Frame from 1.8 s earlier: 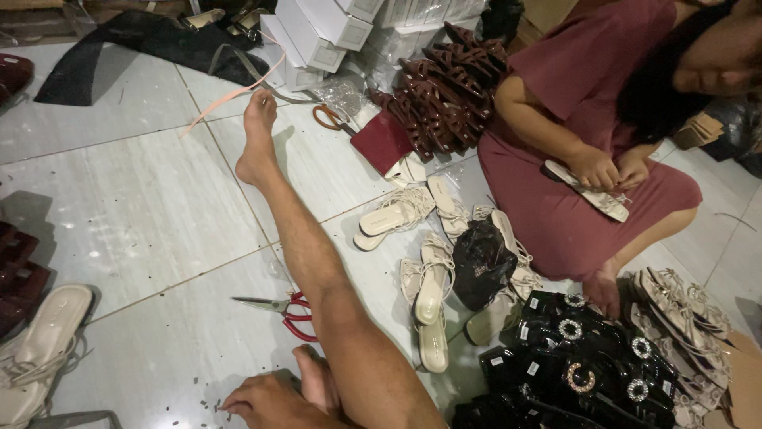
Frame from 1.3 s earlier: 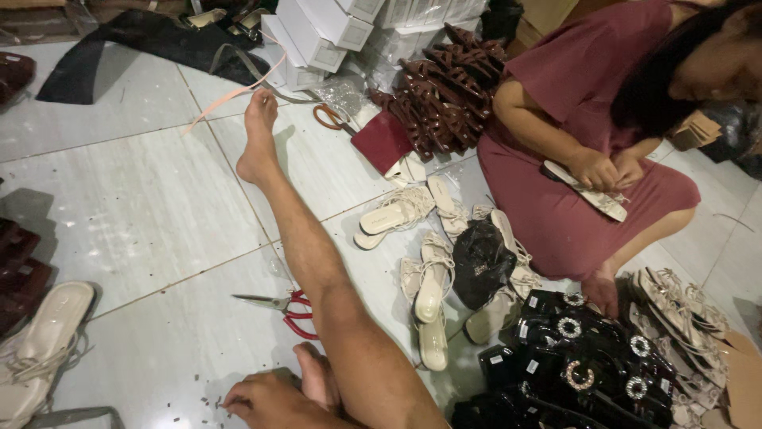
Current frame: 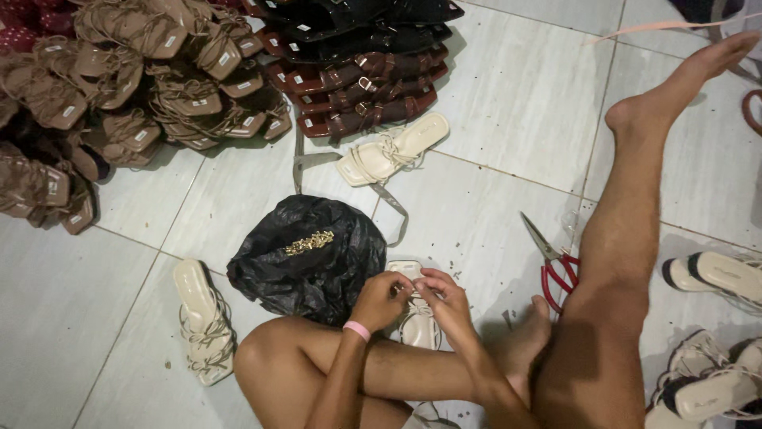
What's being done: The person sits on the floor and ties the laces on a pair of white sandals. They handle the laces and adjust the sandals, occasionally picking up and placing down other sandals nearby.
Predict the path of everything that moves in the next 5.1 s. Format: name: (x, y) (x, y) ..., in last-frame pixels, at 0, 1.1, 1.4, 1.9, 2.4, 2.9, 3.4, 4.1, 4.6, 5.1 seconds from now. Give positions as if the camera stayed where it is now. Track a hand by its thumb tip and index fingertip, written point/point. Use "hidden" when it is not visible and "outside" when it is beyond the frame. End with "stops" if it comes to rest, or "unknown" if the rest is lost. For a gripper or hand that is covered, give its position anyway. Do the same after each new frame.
left hand: (408, 290)/(408, 288) (407, 291)/(402, 290) (405, 293)/(404, 289) (408, 296)/(404, 288) (420, 286)/(417, 271) (407, 294)/(408, 286) stops
right hand: (420, 287)/(415, 284) (421, 288)/(421, 285) (417, 290)/(418, 288) (391, 255)/(394, 245) (309, 255)/(309, 247) (342, 248)/(344, 239) (439, 287)/(437, 276) (428, 287)/(422, 279) stops

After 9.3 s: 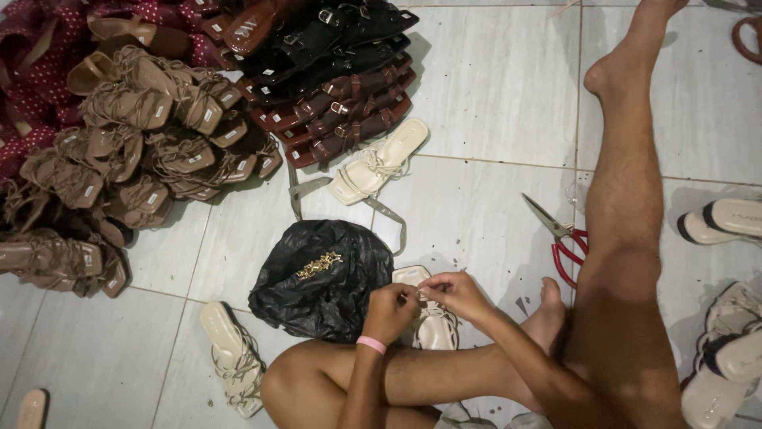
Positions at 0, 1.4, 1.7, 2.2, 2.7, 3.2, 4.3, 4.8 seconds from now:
left hand: (414, 294)/(414, 294) (414, 305)/(413, 291) (415, 304)/(413, 291) (345, 286)/(341, 280) (324, 283)/(319, 279) (402, 316)/(397, 305) (406, 302)/(401, 292) (404, 301)/(400, 294)
right hand: (424, 291)/(421, 288) (424, 290)/(423, 287) (424, 289)/(420, 286) (427, 288)/(423, 277) (432, 327)/(418, 287) (442, 321)/(428, 280) (420, 305)/(420, 291) (421, 305)/(421, 291)

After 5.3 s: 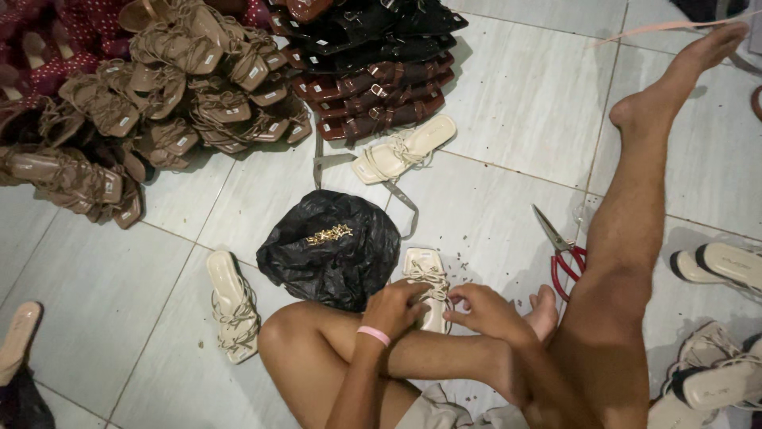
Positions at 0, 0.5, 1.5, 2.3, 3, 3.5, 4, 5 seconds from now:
white lace-up sandal: (429, 298) (429, 300) (428, 300) (430, 304) (431, 301) (453, 275) (667, 316) (679, 339)
left hand: (425, 306)/(427, 287) (429, 304)/(426, 290) (430, 307)/(425, 295) (424, 284)/(424, 273) (410, 271)/(400, 253) (368, 259)/(359, 246) (559, 324)/(568, 313) (573, 329)/(593, 319)
right hand: (447, 315)/(449, 295) (439, 307)/(442, 303) (444, 309)/(442, 305) (442, 288)/(440, 273) (444, 288)/(442, 271) (479, 261)/(481, 251) (730, 292)/(730, 281) (761, 341)/outside

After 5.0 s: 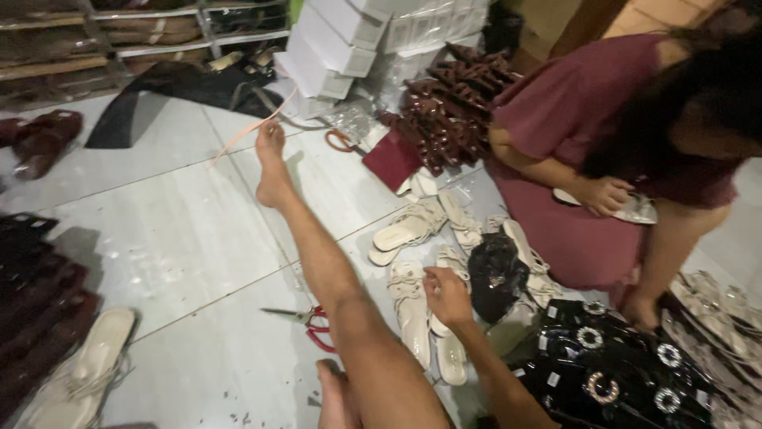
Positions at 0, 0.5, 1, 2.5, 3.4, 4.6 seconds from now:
left hand: (359, 375)/(362, 353) (332, 374)/(338, 349) outside outside outside outside
right hand: (425, 281)/(427, 270) (288, 283)/(285, 275) outside outside outside/(250, 417) outside/(218, 415)

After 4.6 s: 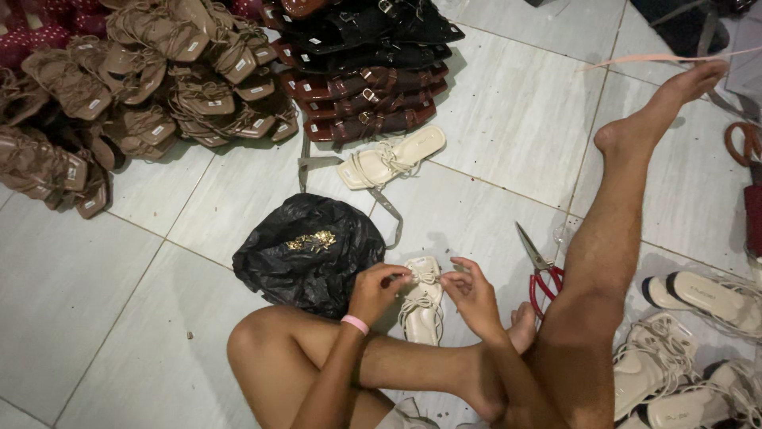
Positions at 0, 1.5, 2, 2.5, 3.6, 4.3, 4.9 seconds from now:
right hand: (444, 282)/(452, 261) (417, 274)/(419, 269) stops

